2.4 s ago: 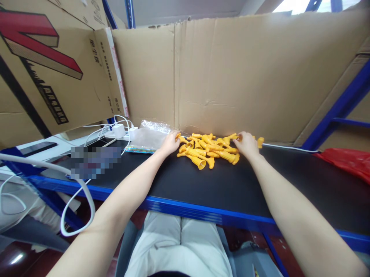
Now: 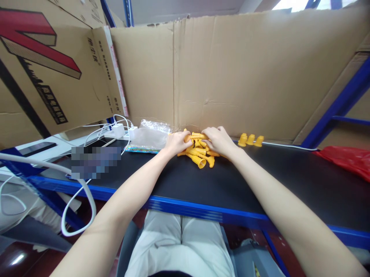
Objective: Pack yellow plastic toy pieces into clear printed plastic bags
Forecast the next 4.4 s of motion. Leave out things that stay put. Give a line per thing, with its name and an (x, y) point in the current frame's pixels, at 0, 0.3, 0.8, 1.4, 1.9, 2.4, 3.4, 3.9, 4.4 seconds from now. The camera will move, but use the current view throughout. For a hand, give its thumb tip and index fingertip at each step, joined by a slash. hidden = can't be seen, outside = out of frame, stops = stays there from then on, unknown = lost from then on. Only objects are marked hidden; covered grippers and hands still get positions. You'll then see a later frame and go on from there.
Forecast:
yellow toy piece with flared end and thin stem: (188, 137) (189, 137) (188, 137) (183, 132) (181, 132) (181, 132) (173, 130) (177, 135) (173, 136)
short yellow toy cap piece: (201, 136) (201, 135) (201, 136) (243, 127) (258, 145) (255, 144) stops
left hand: (190, 141)/(190, 134) (190, 141)/(190, 134) (190, 141)/(190, 135) (181, 137)/(180, 133) (180, 137)/(178, 137) (180, 137)/(179, 136) (177, 135)/(177, 130) (181, 145)/(185, 136) (181, 147)/(187, 140)
right hand: (204, 139)/(203, 136) (208, 136)/(204, 134) (206, 138)/(203, 135) (238, 129)/(242, 125) (256, 149)/(261, 147) (251, 150)/(251, 149) (254, 149)/(252, 145) (251, 150)/(249, 147) (250, 151)/(248, 147)

